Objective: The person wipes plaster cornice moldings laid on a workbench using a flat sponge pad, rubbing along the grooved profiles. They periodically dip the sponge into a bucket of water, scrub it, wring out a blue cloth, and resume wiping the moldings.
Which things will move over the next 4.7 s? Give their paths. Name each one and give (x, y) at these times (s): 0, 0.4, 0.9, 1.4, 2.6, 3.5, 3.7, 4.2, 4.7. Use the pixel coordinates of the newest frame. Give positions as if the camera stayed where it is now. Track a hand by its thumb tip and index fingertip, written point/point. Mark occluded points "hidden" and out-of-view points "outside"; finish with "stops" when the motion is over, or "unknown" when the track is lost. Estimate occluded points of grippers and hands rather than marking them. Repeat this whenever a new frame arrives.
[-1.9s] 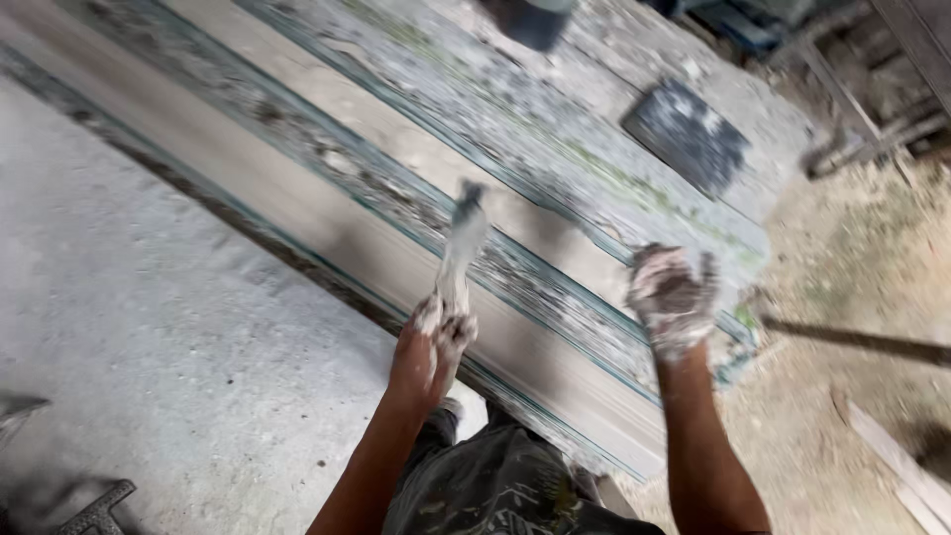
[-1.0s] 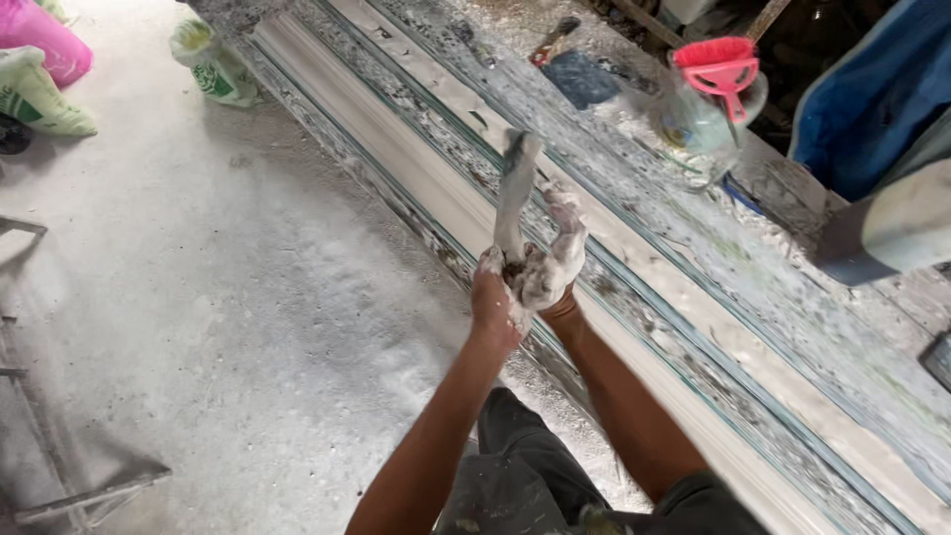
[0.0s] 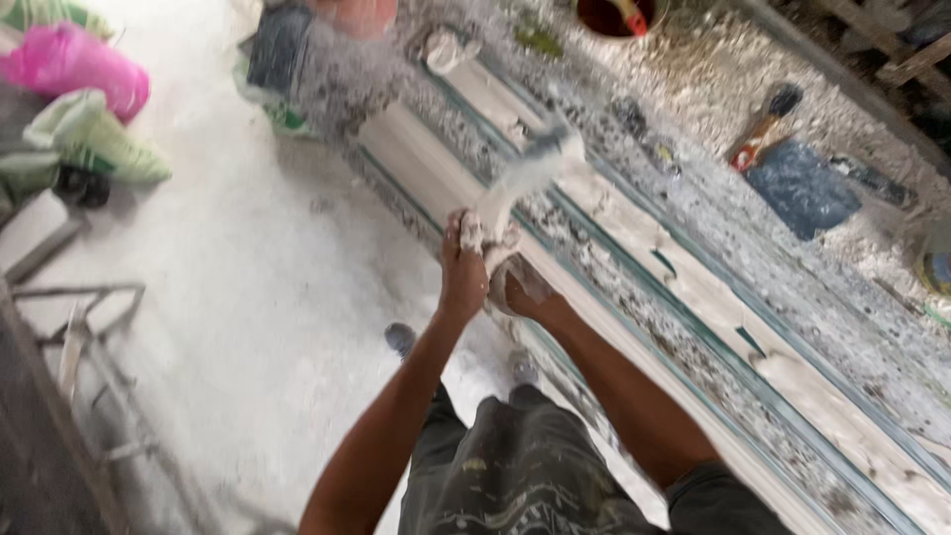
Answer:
plaster-coated putty knife: (520, 178) (458, 129) (371, 121) (343, 128) (334, 97) stops
orange plaster bucket: (354, 12) (354, 12) (354, 12) (354, 12) outside outside outside hidden hidden
dark rectangular plaster-smeared scraper plate: (279, 52) (279, 52) (279, 52) (279, 52) (243, 46) (473, 35) (472, 26) (494, 46) (629, 165)
left hand: (469, 220)/(481, 211) (429, 178)/(437, 171) (343, 172)/(343, 152) (331, 156)/(328, 160) (258, 126)/(257, 141) (478, 115)/(469, 89) (482, 99)/(473, 72) (488, 100)/(485, 93) (624, 207)/(608, 198)
right hand: (500, 242)/(475, 248) (455, 142)/(429, 137) (423, 82)/(389, 109) (544, 58)/(526, 74) outside (455, 90)/(461, 78) (449, 93)/(454, 74) (475, 116)/(483, 86) (591, 223)/(600, 186)

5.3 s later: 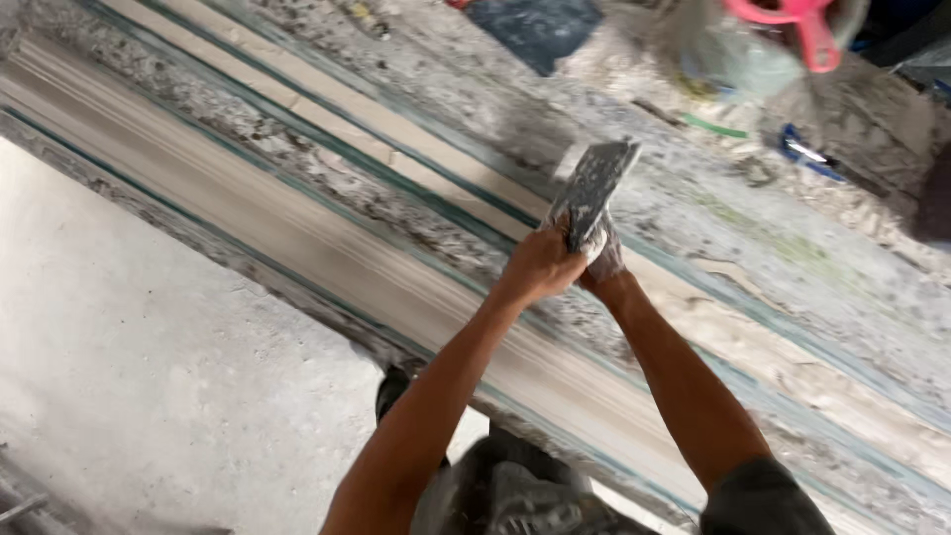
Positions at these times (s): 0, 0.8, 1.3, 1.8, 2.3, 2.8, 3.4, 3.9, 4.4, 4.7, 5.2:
dark rectangular plaster-smeared scraper plate: (593, 193) (915, 369) outside outside outside outside (453, 459) (359, 379) (248, 278) (77, 246) (77, 188)
left hand: (593, 248)/(565, 243) (948, 437)/(885, 404) outside outside outside outside (478, 488)/(491, 496) (382, 433)/(398, 439) (263, 319)/(284, 328) (111, 295)/(141, 307) (93, 242)/(130, 251)
right hand: (556, 247)/(556, 216) (853, 417)/(861, 384) outside outside outside outside (557, 254)/(602, 205) (753, 327)/(791, 308) (389, 139)/(455, 115) (304, 72)/(334, 49) (473, 173)/(520, 144)

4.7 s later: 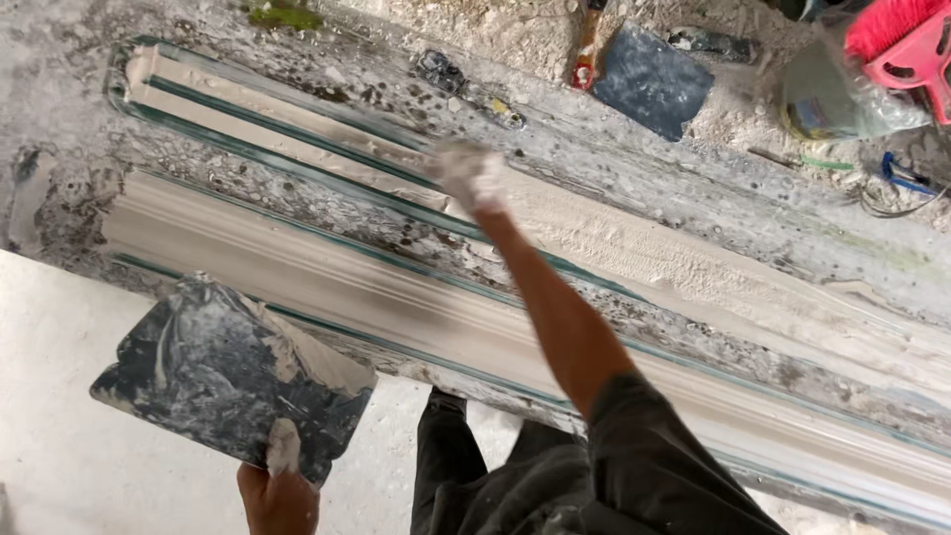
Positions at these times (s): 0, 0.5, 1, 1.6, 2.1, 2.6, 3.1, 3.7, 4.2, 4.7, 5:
dark rectangular plaster-smeared scraper plate: (233, 380) (251, 329) (126, 244) (81, 162) (55, 156) (172, 135) outside outside (46, 126) (148, 64) (161, 95)
left hand: (276, 422)/(297, 425) (280, 380)/(305, 378) (138, 303)/(150, 307) (78, 217)/(87, 226) (45, 206)/(55, 213) (118, 172)/(123, 150) outside outside (27, 160)/(27, 180) (132, 130)/(135, 126) (143, 133)/(150, 131)
right hand: (427, 162)/(446, 133) (605, 231)/(644, 196) (215, 104)/(237, 81) (416, 113)/(430, 126) (164, 131)/(172, 80) (138, 63)/(121, 52) outside (133, 121)/(122, 57) (258, 22)/(230, 35) outside outside

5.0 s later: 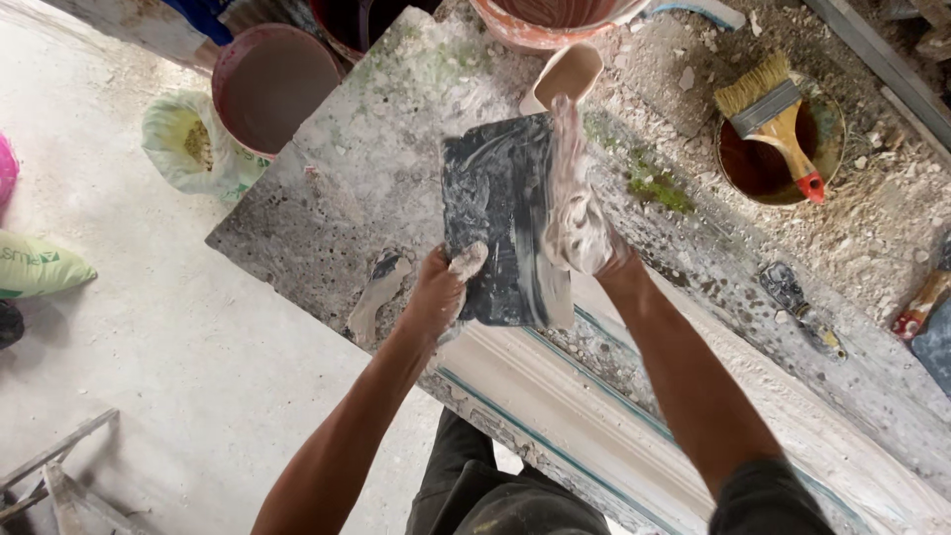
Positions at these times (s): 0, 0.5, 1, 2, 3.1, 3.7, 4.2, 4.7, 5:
dark rectangular plaster-smeared scraper plate: (507, 223) (550, 231) (579, 228) (559, 228) (622, 279) (566, 218) (540, 231) (549, 224) (550, 223)
left hand: (479, 253)/(484, 252) (544, 284)/(551, 260) (516, 201)/(520, 167) (503, 198)/(514, 173) (558, 212)/(543, 193) (543, 265)/(539, 238) (510, 272)/(516, 247) (528, 275)/(526, 238) (536, 265)/(522, 239)
right hand: (570, 199)/(571, 107) (599, 265)/(584, 199) (601, 263)/(563, 236) (582, 248)/(540, 231) (652, 297)/(610, 282) (615, 229)/(622, 208) (604, 255)/(610, 251) (534, 265)/(556, 214) (518, 244)/(525, 211)

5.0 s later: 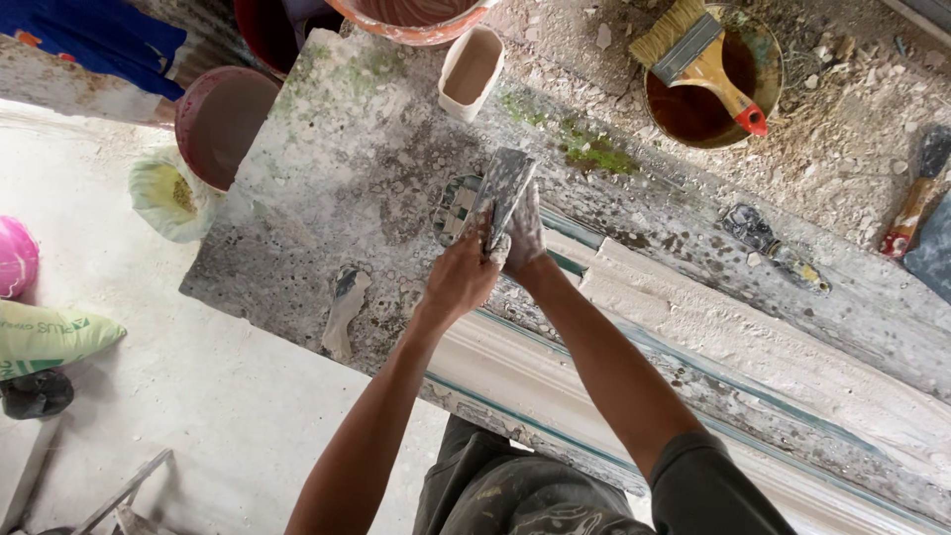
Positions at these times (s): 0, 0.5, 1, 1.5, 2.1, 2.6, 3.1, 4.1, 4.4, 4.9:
dark rectangular plaster-smeared scraper plate: (502, 199) (620, 261) (828, 357) outside (890, 385) (703, 409) (494, 354) (305, 287) (276, 229) (255, 243)
left hand: (496, 243)/(482, 219) (628, 295)/(604, 268) (845, 403)/(802, 360) outside (871, 398)/(840, 376) (668, 437)/(662, 402) (464, 393)/(470, 371) (294, 318)/(276, 308) (245, 236)/(243, 239) (225, 228)/(207, 226)
right hand: (472, 226)/(475, 192) (579, 284)/(587, 253) (779, 382)/(793, 351) (927, 478)/outside (915, 431)/(882, 424) (849, 419)/outside (686, 340)/(707, 310) (496, 289)/(489, 253) (648, 312)/(588, 299) (701, 356)/(657, 345)

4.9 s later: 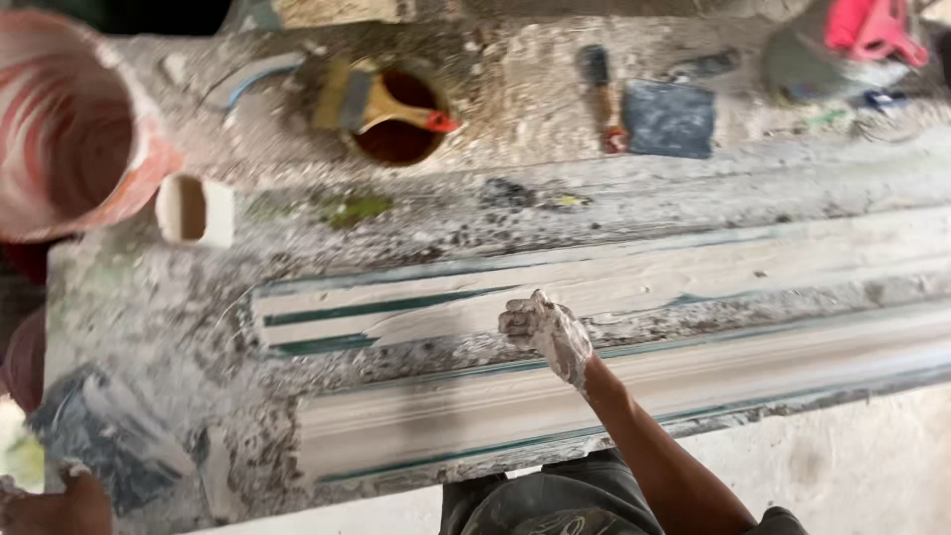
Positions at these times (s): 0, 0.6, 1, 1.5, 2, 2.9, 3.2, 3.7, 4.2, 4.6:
dark rectangular plaster-smeared scraper plate: (107, 441) (106, 411) stops
dark blue notched scraper plate: (667, 119) (667, 119) (650, 130) (675, 217) (582, 229) (317, 308) (302, 308) (171, 358) (300, 288) (323, 269)
left hand: (68, 446)/(48, 455) (631, 179)/(615, 164) (619, 167)/(586, 171) (638, 216)/(610, 221) (568, 284)/(554, 259) (308, 342)/(307, 327) (291, 325)/(289, 313) (220, 376)/(225, 371) (350, 294)/(310, 268) (370, 300)/(360, 281)
right hand: (541, 292)/(512, 306) (661, 247)/(654, 249) (651, 162)/(666, 161) (706, 204)/(698, 210) (662, 173)/(613, 202) (402, 286)/(341, 253) (352, 133)/(306, 185) (327, 294)/(324, 260) (333, 307)/(300, 277) (305, 310)/(286, 279)

